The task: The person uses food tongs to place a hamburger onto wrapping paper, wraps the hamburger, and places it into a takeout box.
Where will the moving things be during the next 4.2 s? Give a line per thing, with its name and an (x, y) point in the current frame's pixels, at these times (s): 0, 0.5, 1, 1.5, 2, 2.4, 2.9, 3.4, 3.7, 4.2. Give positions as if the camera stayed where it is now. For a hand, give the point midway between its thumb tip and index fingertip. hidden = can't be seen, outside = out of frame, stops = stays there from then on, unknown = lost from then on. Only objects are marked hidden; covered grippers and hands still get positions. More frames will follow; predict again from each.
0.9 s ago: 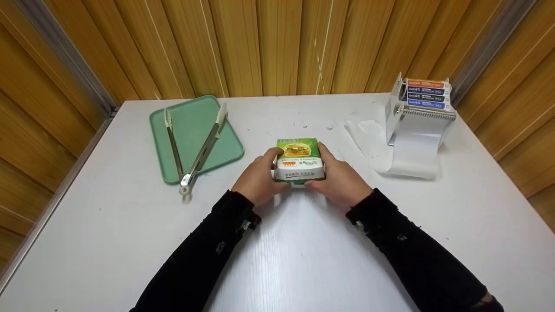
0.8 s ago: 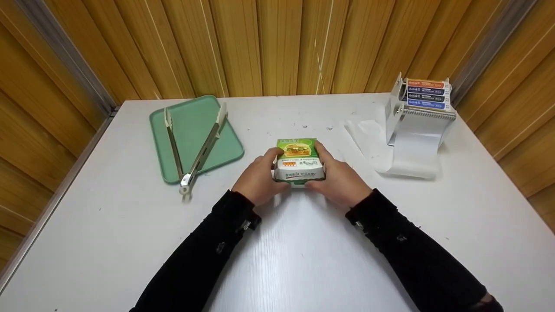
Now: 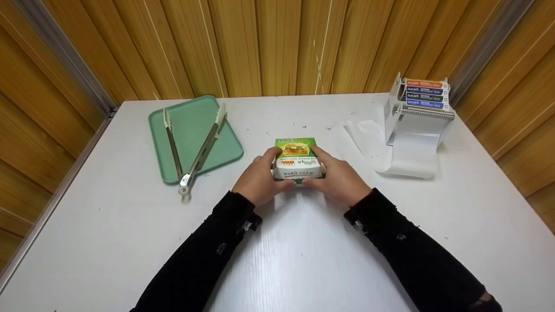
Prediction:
left hand: (293, 170) (291, 166) (293, 167) (293, 169) (291, 173) (292, 173) (287, 158) (280, 159) stops

